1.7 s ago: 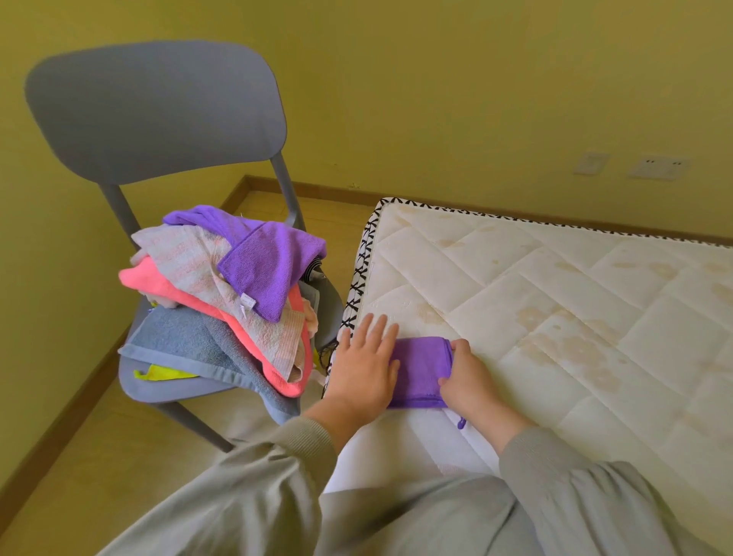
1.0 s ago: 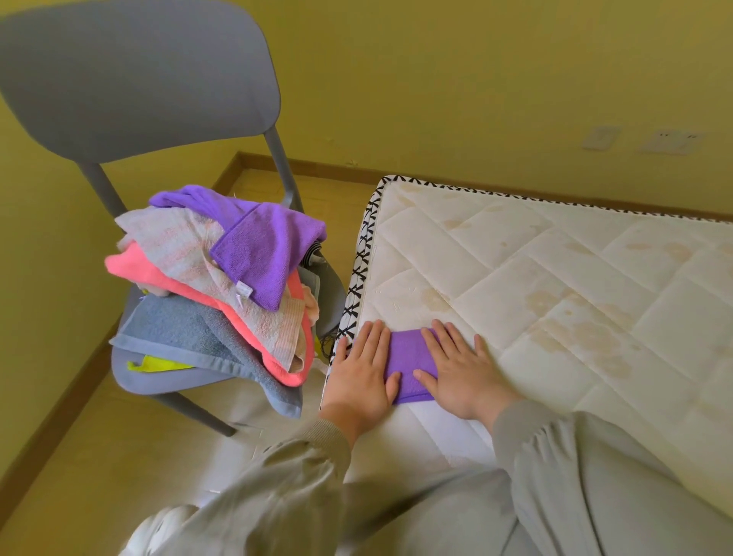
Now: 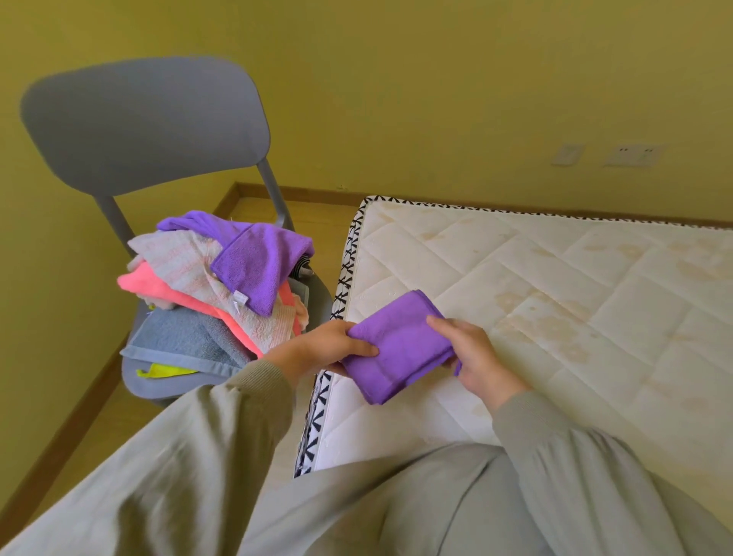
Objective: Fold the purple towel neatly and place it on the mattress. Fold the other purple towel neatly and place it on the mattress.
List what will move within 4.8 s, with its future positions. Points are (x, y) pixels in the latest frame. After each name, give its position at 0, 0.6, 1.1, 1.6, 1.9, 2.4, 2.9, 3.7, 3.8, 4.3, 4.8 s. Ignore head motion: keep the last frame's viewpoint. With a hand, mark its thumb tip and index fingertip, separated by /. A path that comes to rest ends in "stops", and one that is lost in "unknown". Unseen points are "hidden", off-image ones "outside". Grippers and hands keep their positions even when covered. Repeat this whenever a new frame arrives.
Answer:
purple towel: (396, 346) (451, 322) (524, 312) (528, 305) (529, 304) (544, 301) (531, 297) stops
purple towel: (251, 256) (251, 256) (251, 256) (251, 256) (251, 256) (251, 256) (251, 256) (251, 256) (251, 256) (240, 233) (269, 190)
left hand: (376, 355)/(378, 347) (442, 333)/(431, 321) (462, 320)/(454, 294) (473, 328)/(465, 297) (472, 334)/(466, 299) (468, 339)/(462, 304) (389, 322)/(385, 278) (199, 272)/(192, 227) (214, 271)/(209, 229) (233, 288)/(214, 245) (237, 221)/(235, 183)
right hand: (424, 317)/(426, 326) (467, 318)/(463, 307) (542, 299)/(536, 291) (513, 302)/(519, 281) (504, 309)/(518, 280) (502, 310)/(504, 280) (426, 286)/(443, 251) (245, 262)/(251, 216) (256, 264)/(246, 215) (276, 221)/(274, 223) (294, 159)/(296, 164)

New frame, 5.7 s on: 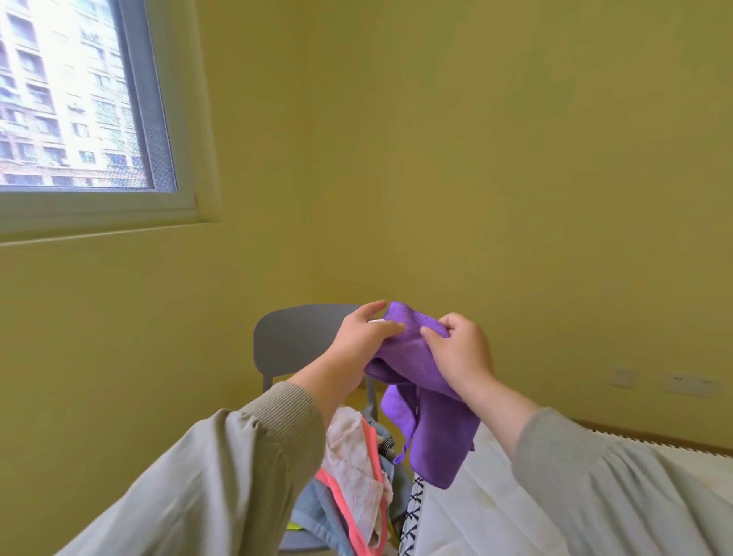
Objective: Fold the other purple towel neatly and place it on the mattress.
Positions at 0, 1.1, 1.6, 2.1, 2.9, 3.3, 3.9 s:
purple towel: (426, 395) (403, 423) (377, 446) (408, 448) (473, 512) (473, 516) (477, 508)
left hand: (403, 329)/(389, 305) (354, 328)/(351, 334) (305, 321)/(317, 329) (327, 356)/(339, 362) (399, 420)/(405, 416) (421, 406)/(424, 407) (410, 478)/(413, 470)
right hand: (423, 327)/(433, 338) (403, 334)/(426, 341) (479, 360)/(468, 364) (503, 360)/(515, 357) (537, 421)/(537, 421) (525, 423)/(519, 419) (558, 507)/(550, 505)

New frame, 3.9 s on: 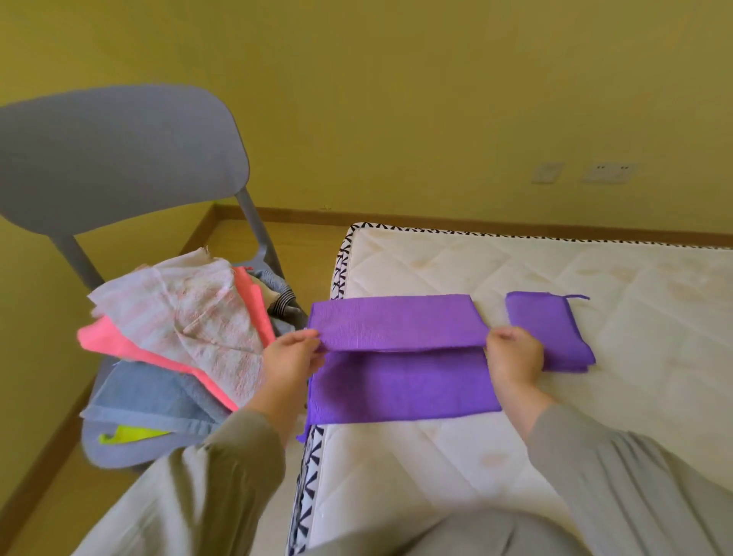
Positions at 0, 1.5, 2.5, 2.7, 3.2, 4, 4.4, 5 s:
purple towel: (402, 359) (401, 365) (406, 369) (408, 369) (409, 369) (410, 330) (425, 345) (359, 351)
left hand: (315, 343)/(317, 335) (368, 385)/(366, 367) (369, 340)/(348, 311) (369, 339)/(347, 310) (368, 340)/(348, 311) (385, 250)/(395, 248) (394, 209)/(402, 216) (288, 122)/(306, 140)
right hand: (496, 338)/(486, 337) (437, 389)/(441, 367) (451, 331)/(462, 308) (454, 330)/(466, 307) (454, 321)/(475, 313) (405, 251)/(426, 247) (396, 243)/(425, 236) (429, 257)/(443, 238)

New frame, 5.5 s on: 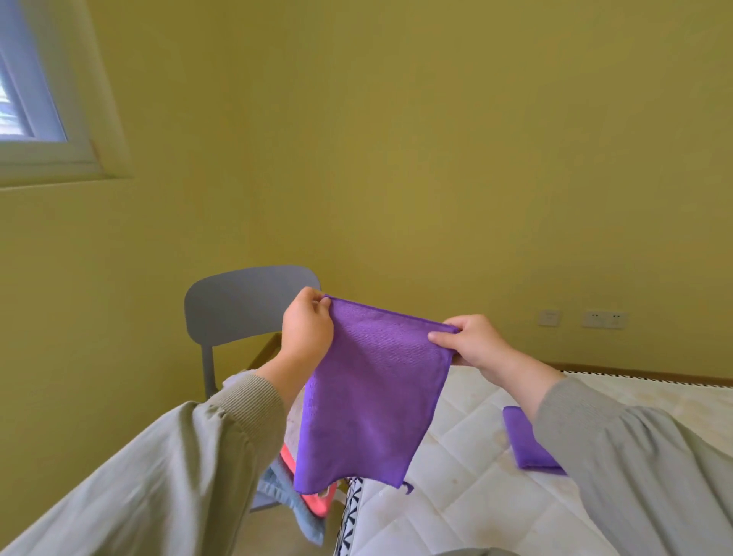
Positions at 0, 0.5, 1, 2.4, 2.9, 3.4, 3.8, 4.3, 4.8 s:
purple towel: (372, 392) (402, 411) (411, 466) (415, 460) (413, 463) (411, 467) (410, 461) (413, 465) (404, 464)
left hand: (320, 295)/(325, 300) (342, 342)/(339, 345) (359, 381)/(353, 386) (371, 470)/(381, 456) (368, 486)/(378, 476) (369, 492)/(371, 480) (375, 506)/(378, 496) (363, 522)/(371, 511) (376, 487)/(383, 491)
right hand: (428, 339)/(431, 340) (438, 332)/(436, 340) (452, 385)/(460, 393) (463, 481)/(463, 468) (468, 492)/(464, 495) (453, 488)/(455, 500) (445, 472)/(443, 470) (458, 492)/(463, 494) (407, 454)/(412, 428)

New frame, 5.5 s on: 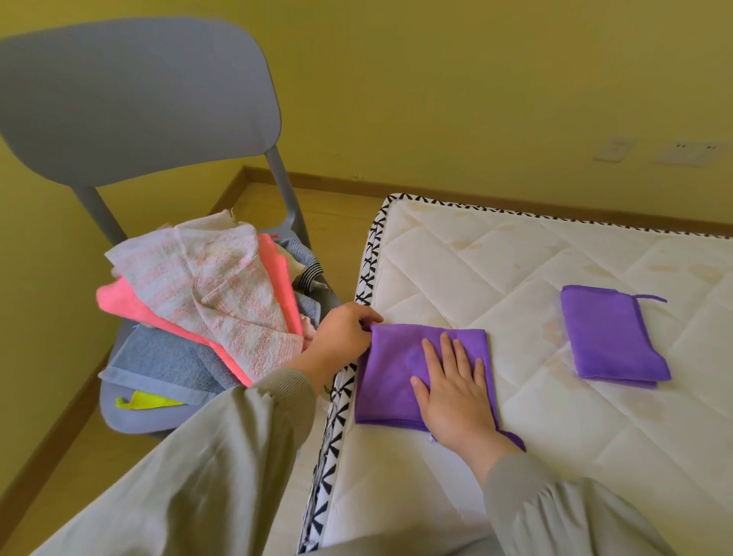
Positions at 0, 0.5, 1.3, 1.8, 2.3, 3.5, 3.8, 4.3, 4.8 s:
purple towel: (417, 376) (415, 374) (421, 377) (431, 377) (429, 371) (418, 404) (418, 402) (407, 387) (409, 378)
left hand: (371, 328)/(381, 322) (351, 313)/(368, 293) (400, 366)/(392, 326) (399, 365)/(392, 325) (397, 363)/(389, 319) (387, 346)/(392, 352) (385, 356)/(382, 363) (366, 352)/(354, 362) (359, 349)/(364, 347)
right hand: (415, 371)/(427, 335) (413, 372)/(426, 334) (441, 369)/(460, 336) (478, 357)/(480, 366) (480, 358)/(473, 345) (468, 377)/(458, 369) (458, 365)/(445, 364) (444, 353)/(448, 354) (452, 349)/(450, 352)

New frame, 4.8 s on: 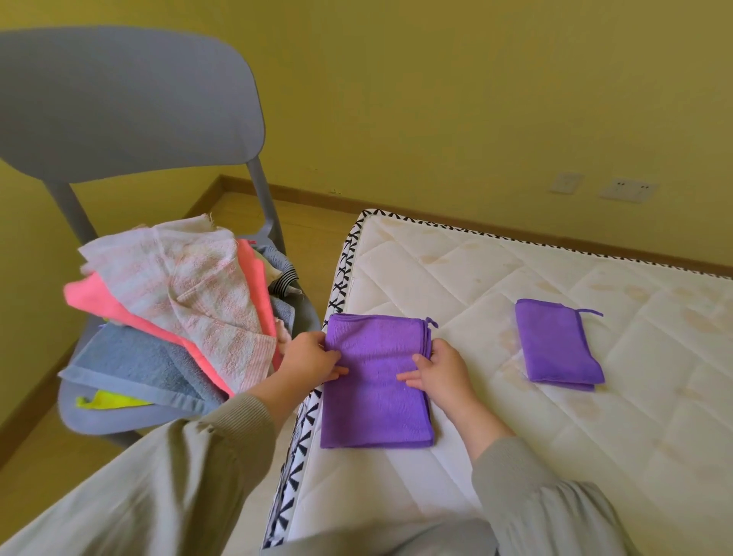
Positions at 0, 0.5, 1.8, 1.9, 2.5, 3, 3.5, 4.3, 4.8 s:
purple towel: (377, 381) (376, 381) (374, 396) (375, 397) (372, 398) (374, 405) (384, 406) (372, 408) (371, 403)
left hand: (330, 353)/(335, 350) (330, 362)/(339, 358) (338, 393)/(350, 385) (338, 393)/(354, 384) (334, 401)/(331, 392) (314, 408)/(317, 357) (372, 400)/(372, 359) (354, 402)/(346, 358) (302, 378)/(303, 354)
right hand: (418, 355)/(415, 356) (412, 381)/(406, 366) (428, 383)/(394, 455) (425, 381)/(387, 451) (400, 415)/(401, 403) (400, 445)/(406, 421) (442, 375)/(455, 347) (384, 407)/(402, 368) (427, 373)/(419, 400)

